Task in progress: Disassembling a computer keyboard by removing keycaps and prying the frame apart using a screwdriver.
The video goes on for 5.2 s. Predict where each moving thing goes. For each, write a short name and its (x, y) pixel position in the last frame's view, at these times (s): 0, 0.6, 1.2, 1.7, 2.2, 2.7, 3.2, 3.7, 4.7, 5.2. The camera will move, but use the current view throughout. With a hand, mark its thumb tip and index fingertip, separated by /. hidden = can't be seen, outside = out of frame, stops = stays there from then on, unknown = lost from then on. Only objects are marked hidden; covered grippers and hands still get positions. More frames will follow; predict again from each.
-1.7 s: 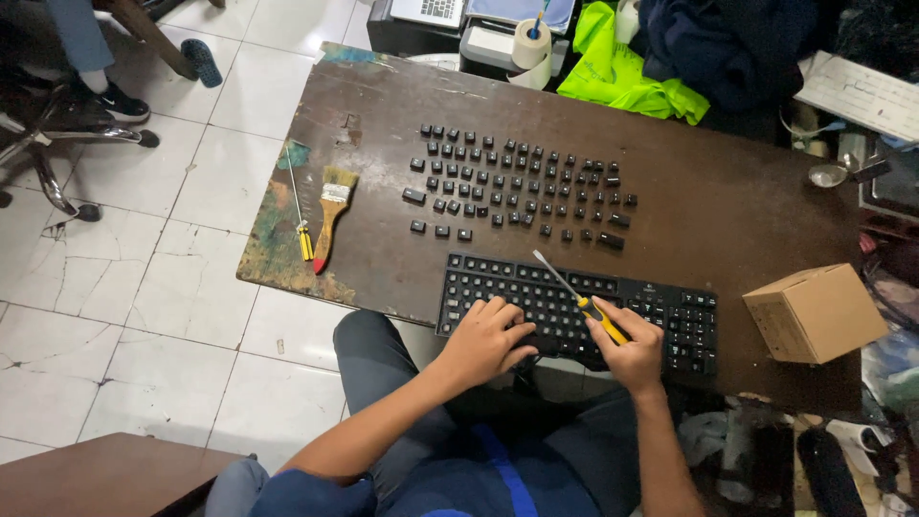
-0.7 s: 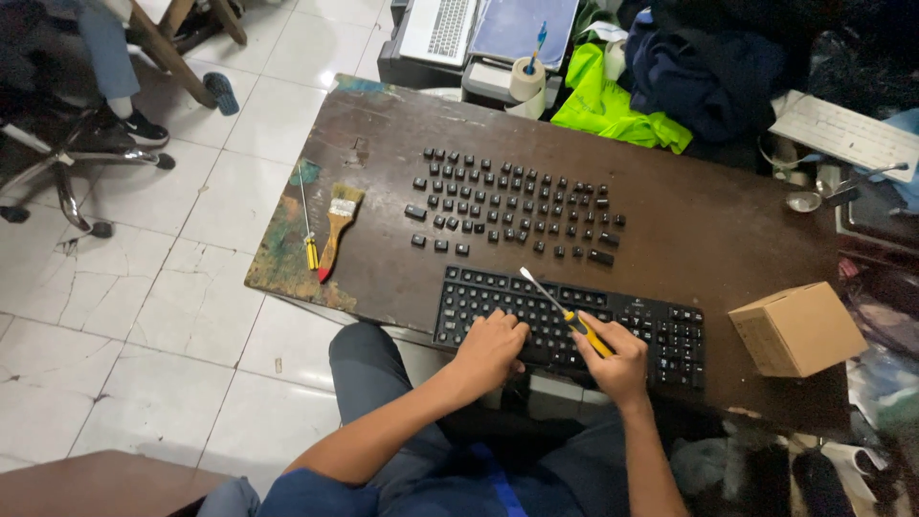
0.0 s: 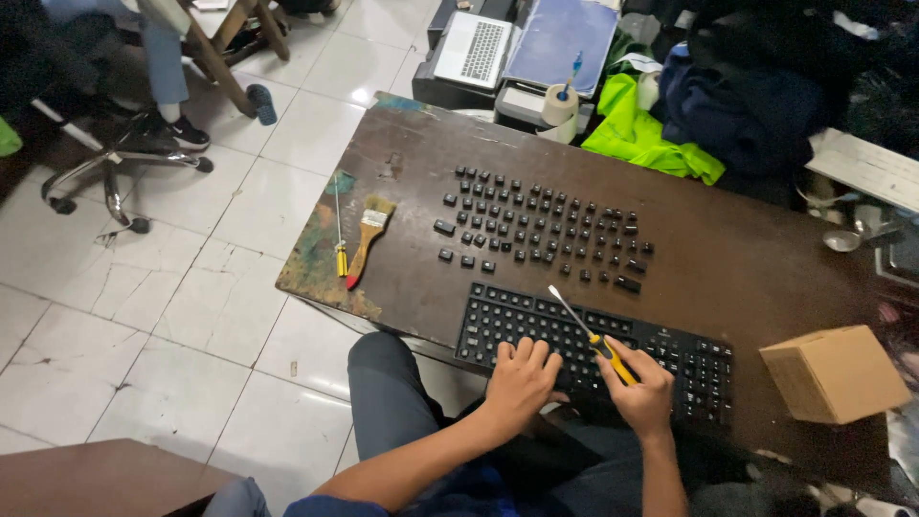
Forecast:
yellow and black flathead screwdriver: (595, 339) (595, 338) (636, 407) (630, 391) (605, 383) (638, 351) (619, 346) (619, 347) (615, 362) (614, 366)
long black spacebar keycap: hidden hidden (551, 378) (551, 378) (549, 379) (539, 382) (523, 336) (524, 333) (523, 337) (531, 282)
left hand: (565, 398)/(549, 365) (578, 390)/(545, 372) (564, 398)/(552, 365) (565, 401)/(554, 367) (561, 396)/(552, 373) (535, 402)/(549, 375) (515, 350)/(534, 317) (513, 338)/(528, 321) (514, 353)/(520, 333) (517, 289)/(519, 271)
right hand: (600, 361)/(607, 338) (599, 363)/(608, 337) (651, 427)/(647, 400) (650, 414)/(643, 388) (628, 397)/(609, 384) (648, 382)/(651, 349) (621, 374)/(632, 344) (621, 373)/(633, 345) (620, 387)/(629, 360) (622, 387)/(628, 362)

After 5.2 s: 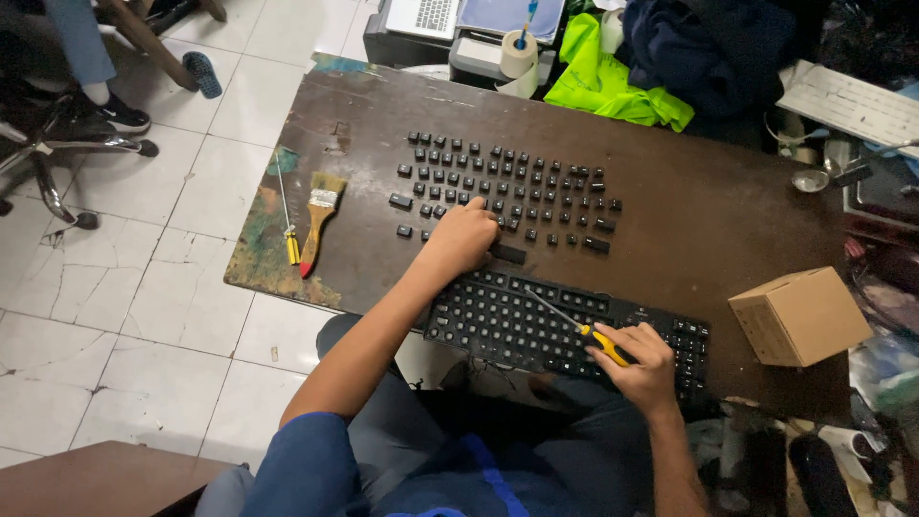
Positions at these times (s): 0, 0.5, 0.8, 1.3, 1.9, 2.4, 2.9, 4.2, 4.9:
yellow and black flathead screwdriver: (584, 329) (592, 326) (604, 315) (631, 386) (598, 395) (631, 314) (633, 314) (634, 317) (640, 351)
small black keycap: hidden hidden hidden hidden (554, 366) (546, 278) (548, 266) (541, 269) (550, 263)
left hand: (483, 257)/(484, 238) (502, 266)/(509, 244) (552, 374)/(553, 351) (552, 374)/(550, 358) (559, 371)/(557, 365) (544, 281)/(541, 277) (553, 263)/(550, 255) (533, 272)/(535, 262) (572, 375)/(573, 358)
right hand: (593, 349)/(598, 325) (595, 347)/(601, 321) (601, 332)/(613, 311) (649, 402)/(650, 386) (602, 415)/(606, 395) (633, 330)/(643, 318) (633, 331)/(644, 317) (637, 333)/(645, 319) (650, 366)/(653, 349)

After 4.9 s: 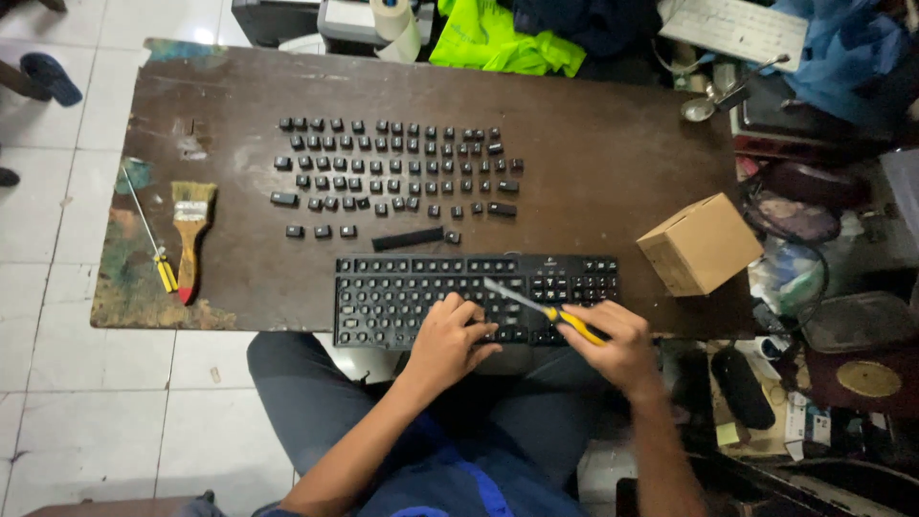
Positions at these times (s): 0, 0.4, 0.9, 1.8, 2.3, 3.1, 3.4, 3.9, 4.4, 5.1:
yellow and black flathead screwdriver: (551, 313) (558, 349) (569, 290) (584, 339) (564, 361) (567, 273) (572, 273) (573, 276) (604, 360) (548, 359)
small black keycap: hidden (493, 333) (481, 277) (482, 242) stops
small black keycap: hidden hidden hidden hidden (507, 337) (486, 316) (488, 304) (503, 239) stops
left hand: (494, 347)/(493, 330) (502, 353)/(495, 333) (480, 287)/(483, 281) (506, 351)/(507, 330) (515, 351)/(507, 335) (485, 325)/(485, 311) (489, 319)/(488, 302) (496, 244)/(495, 233) (522, 351)/(518, 328) (510, 342)/(512, 341)
right hand: (562, 326)/(563, 309) (572, 367)/(576, 345) (583, 302)/(583, 289) (603, 351)/(605, 337) (571, 382)/(591, 374) (574, 290)/(580, 273) (577, 289)/(583, 274) (576, 291)/(584, 277) (621, 380)/(619, 355) (564, 381)/(561, 385)

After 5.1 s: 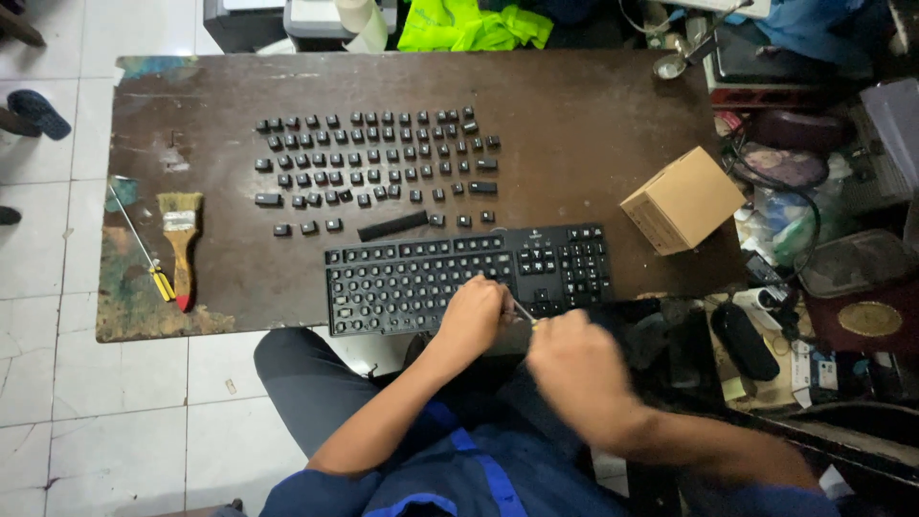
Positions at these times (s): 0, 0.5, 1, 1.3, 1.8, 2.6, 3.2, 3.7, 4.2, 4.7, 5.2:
yellow and black flathead screwdriver: (536, 323) (569, 236) (575, 237) (582, 237) (588, 232) (590, 233) (595, 279) (563, 276) (536, 273) (586, 209) (581, 210)
small black keycap: (508, 304) (505, 211) stops
small black keycap: hidden hidden hidden hidden hidden hidden hidden hidden (513, 261) (534, 201) (531, 121)
left hand: (502, 315)/(503, 313) (504, 215)/(505, 208) (508, 208)/(508, 194) (511, 293)/(504, 259) (507, 299)/(497, 259) (510, 302)/(500, 263) (501, 304)/(493, 269) (523, 271)/(517, 256) (512, 270)/(511, 265) (531, 201)/(532, 203) (535, 109)/(527, 97)
right hand: (553, 343)/(550, 347) (572, 253)/(581, 240) (579, 254)/(588, 240) (586, 251)/(593, 242) (586, 248)/(602, 238) (590, 251)/(600, 239) (611, 301)/(606, 270) (572, 297)/(590, 282) (556, 293)/(566, 298) (584, 227)/(588, 214) (580, 229)/(585, 218)

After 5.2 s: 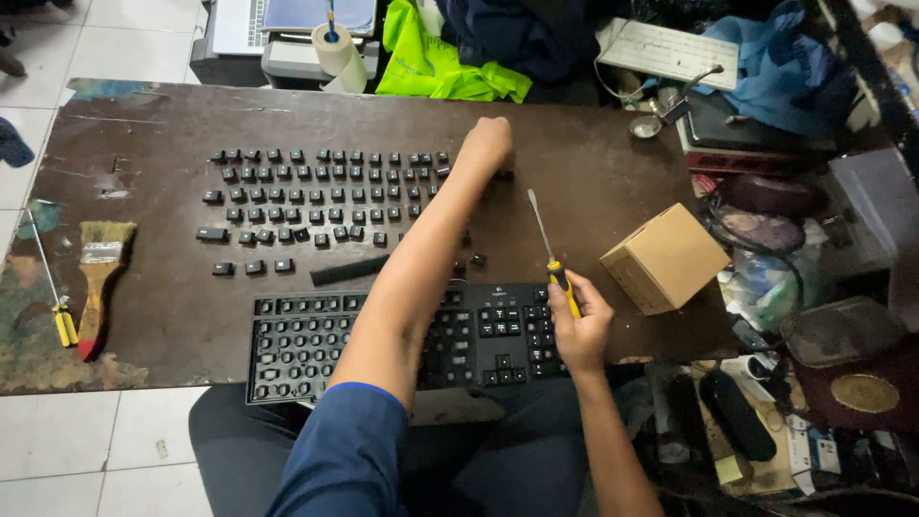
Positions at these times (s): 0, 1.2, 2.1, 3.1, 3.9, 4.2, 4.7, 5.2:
yellow and black flathead screwdriver: (554, 266) (550, 354) (552, 292) (550, 291) (559, 289) (559, 289) (586, 351) (551, 350)
small black keycap: hidden (502, 316) (525, 175) (526, 179) stops
left hand: (510, 162)/(501, 149) (501, 323)/(491, 309) (526, 168)/(523, 159) (531, 176)/(511, 152) (539, 196)/(535, 187) (507, 312)/(507, 267) (519, 338)/(509, 310) (514, 337)/(509, 315)
right hand: (553, 286)/(558, 274) (564, 381)/(566, 361) (551, 314)/(561, 285) (550, 314)/(561, 284) (562, 308)/(572, 283) (562, 308)/(571, 283) (607, 376)/(594, 344) (559, 370)/(574, 373)

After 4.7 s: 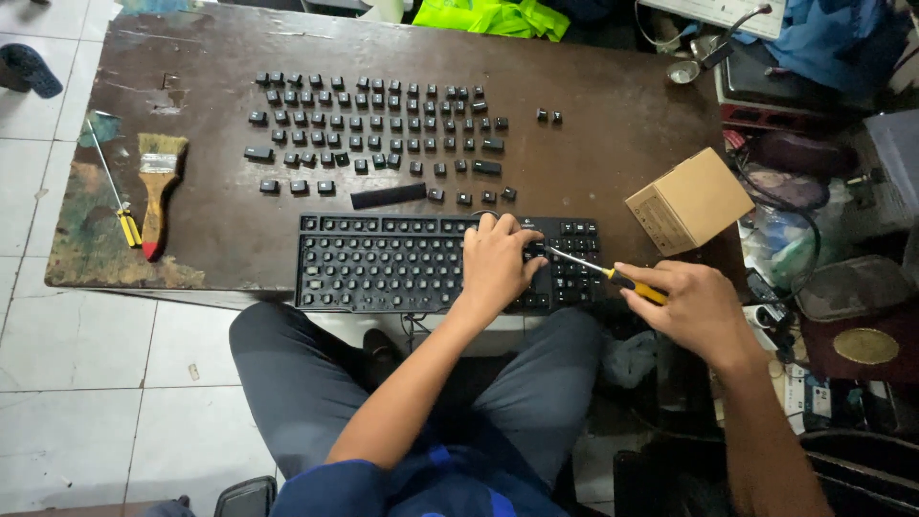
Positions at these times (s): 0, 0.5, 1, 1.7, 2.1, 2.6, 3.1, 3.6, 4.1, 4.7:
yellow and black flathead screwdriver: (610, 273) (579, 267) (583, 269) (575, 211) (594, 212) (591, 210) (588, 213) (568, 249) (566, 289) (573, 240)
small black keycap: hidden (538, 242) (536, 244) (535, 247) (587, 95) (574, 116) stops
small black keycap: hidden hidden hidden hidden hidden hidden hidden hidden (510, 258) (541, 138)
left hand: (546, 262)/(538, 236) (540, 263)/(536, 242) (541, 263)/(536, 249) (531, 248)/(526, 241) (581, 93)/(583, 88) (571, 115)/(562, 97) (564, 124)/(574, 132) (503, 265)/(500, 258) (507, 265)/(503, 256) (541, 136)/(539, 131)
right hand: (629, 296)/(619, 267) (586, 285)/(599, 289) (591, 290)/(597, 286) (576, 230)/(588, 210) (594, 232)/(606, 213) (590, 230)/(598, 215) (591, 235)/(599, 219) (578, 275)/(580, 247) (582, 316)/(583, 293) (571, 260)/(586, 240)

